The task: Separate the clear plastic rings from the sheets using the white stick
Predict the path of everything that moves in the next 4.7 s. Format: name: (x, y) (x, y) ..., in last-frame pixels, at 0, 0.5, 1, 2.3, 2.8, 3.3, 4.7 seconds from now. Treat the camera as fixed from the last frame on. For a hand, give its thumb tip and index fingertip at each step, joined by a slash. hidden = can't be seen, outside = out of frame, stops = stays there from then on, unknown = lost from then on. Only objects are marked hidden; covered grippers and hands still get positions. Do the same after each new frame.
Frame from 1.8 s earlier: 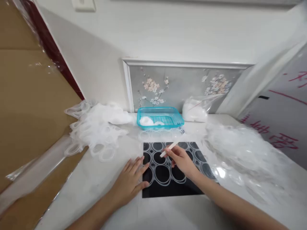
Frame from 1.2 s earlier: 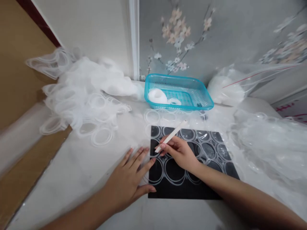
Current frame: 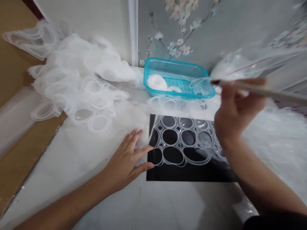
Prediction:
white stick with dark tip: (259, 90) (213, 139) (200, 142) (217, 141) (218, 142) (269, 117) outside
bunch of clear plastic rings: (201, 84) (175, 133) hidden hidden hidden hidden hidden
left hand: (150, 163)/(152, 147) (180, 176)/(171, 158) (175, 170)/(169, 153) (194, 172)/(187, 148) (191, 170)/(187, 149) (189, 176)/(184, 149) (210, 176)/(199, 148)
right hand: (224, 88)/(216, 86) (189, 135)/(183, 136) (176, 143)/(173, 145) (196, 139)/(191, 142) (196, 140)/(192, 142) (244, 119)/(232, 118) (280, 121)/(265, 120)

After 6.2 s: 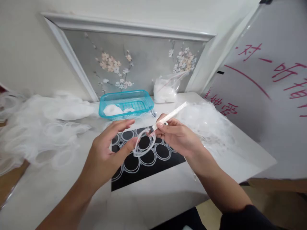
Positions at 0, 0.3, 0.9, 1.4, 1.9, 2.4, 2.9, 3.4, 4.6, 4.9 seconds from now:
white stick with dark tip: (169, 116) (144, 117) (143, 118) (146, 117) (140, 127) (158, 112) (213, 84) (224, 76) (231, 72) (229, 75)
bunch of clear plastic rings: (144, 142) (125, 144) (135, 135) (138, 136) (119, 132) (113, 121) (128, 109) (129, 110) (130, 109) (128, 113)
left hand: (135, 138)/(134, 123) (109, 144)/(116, 128) (121, 138)/(124, 124) (123, 144)/(124, 146) (123, 121)/(121, 137) (110, 109)/(124, 110) (132, 106)/(128, 108) (129, 113)/(129, 114) (138, 105)/(134, 106) (141, 121)/(147, 119)
right hand: (155, 124)/(160, 128) (130, 124)/(139, 129) (143, 115)/(139, 129) (147, 113)/(143, 126) (119, 142)/(123, 147) (136, 121)/(137, 126) (180, 91)/(179, 93) (195, 80)/(192, 83) (206, 75)/(200, 77) (199, 79)/(194, 84)

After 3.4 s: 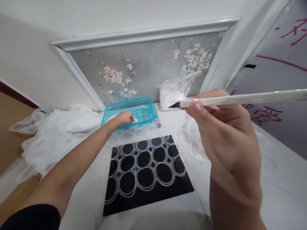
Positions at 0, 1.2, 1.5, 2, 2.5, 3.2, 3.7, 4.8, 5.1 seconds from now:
white stick with dark tip: (242, 99) (259, 90) (254, 102) (116, 154) (122, 151) (126, 149) (127, 134) (139, 165) (154, 130)
left hand: (132, 123)/(132, 124) (141, 115)/(138, 116) (140, 137)/(147, 134) (118, 191)/(117, 167) (121, 191)/(119, 168) (121, 193)/(119, 169) (122, 203)/(120, 169) (135, 183)/(132, 162) (133, 184)/(132, 164)
right hand: (191, 102)/(187, 106) (210, 94)/(200, 97) (194, 105)/(188, 111) (109, 160)/(110, 164) (113, 158)/(114, 162) (114, 158)/(112, 159) (121, 136)/(118, 138) (132, 156)/(128, 158) (140, 129)/(138, 130)

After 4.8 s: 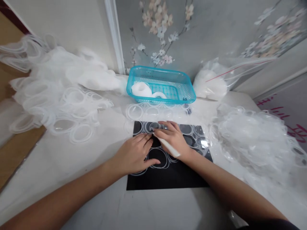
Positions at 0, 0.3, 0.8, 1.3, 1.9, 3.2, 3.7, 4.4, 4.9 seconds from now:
white stick with dark tip: (166, 145) (212, 111) (195, 126) (176, 122) (169, 128) (205, 134) stops
bunch of clear plastic rings: hidden (184, 98) (168, 127) hidden hidden (181, 127) (182, 127) stops
small white plastic ring: hidden hidden hidden hidden hidden hidden (137, 79) (159, 75) (160, 77)
left hand: (161, 162)/(154, 140) (160, 163)/(154, 141) (162, 105)/(159, 98) (155, 157)/(154, 147) (156, 156)/(153, 142) (139, 70)/(137, 64) (139, 71)/(135, 66) (158, 71)/(160, 68) (160, 73)/(161, 77)
right hand: (158, 134)/(152, 134) (188, 105)/(181, 105) (176, 126)/(171, 130) (158, 124)/(155, 128) (154, 131)/(151, 132) (191, 131)/(181, 135) (191, 132)/(182, 135) stops

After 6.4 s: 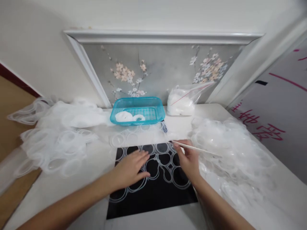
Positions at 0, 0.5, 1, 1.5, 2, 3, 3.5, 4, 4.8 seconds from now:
white stick with dark tip: (195, 148) (161, 147) (151, 161) (174, 146) (176, 147) (165, 166) (197, 147) (193, 148) (233, 146)
left hand: (149, 168)/(150, 152) (152, 189)/(150, 165) (154, 192)/(151, 165) (163, 179)/(161, 158) (165, 175)/(162, 161) (163, 179)/(162, 160) (178, 172)/(175, 155) (177, 176)/(175, 157) (145, 179)/(146, 162)
right hand: (172, 144)/(169, 145) (149, 152)/(149, 154) (153, 150)/(148, 148) (164, 149)/(163, 152) (164, 149)/(162, 150) (164, 154)/(160, 152) (181, 148)/(179, 150) (179, 149)/(176, 149) (206, 141)/(206, 144)

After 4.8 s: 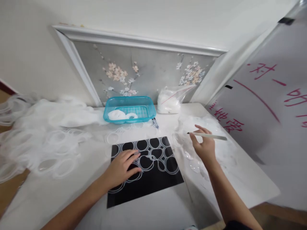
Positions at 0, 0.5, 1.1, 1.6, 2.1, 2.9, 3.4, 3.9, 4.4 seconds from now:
white stick with dark tip: (207, 135) (120, 149) (119, 151) (121, 151) (127, 150) (136, 148) (138, 150) (163, 122) (152, 146)
clear plastic ring sheet: (138, 151) (138, 151) (138, 151) (138, 151) (134, 157) (133, 158) (133, 158) (135, 156) (135, 154)
left hand: (140, 171)/(140, 156) (115, 182)/(117, 172) (119, 183)/(119, 167) (120, 181)/(120, 165) (120, 181)/(120, 166) (125, 171)/(124, 165) (126, 173)/(125, 164) (126, 173)/(124, 168) (143, 173)/(140, 158)
right hand: (189, 134)/(189, 136) (114, 154)/(116, 154) (113, 156)/(114, 157) (113, 158)/(112, 159) unknown

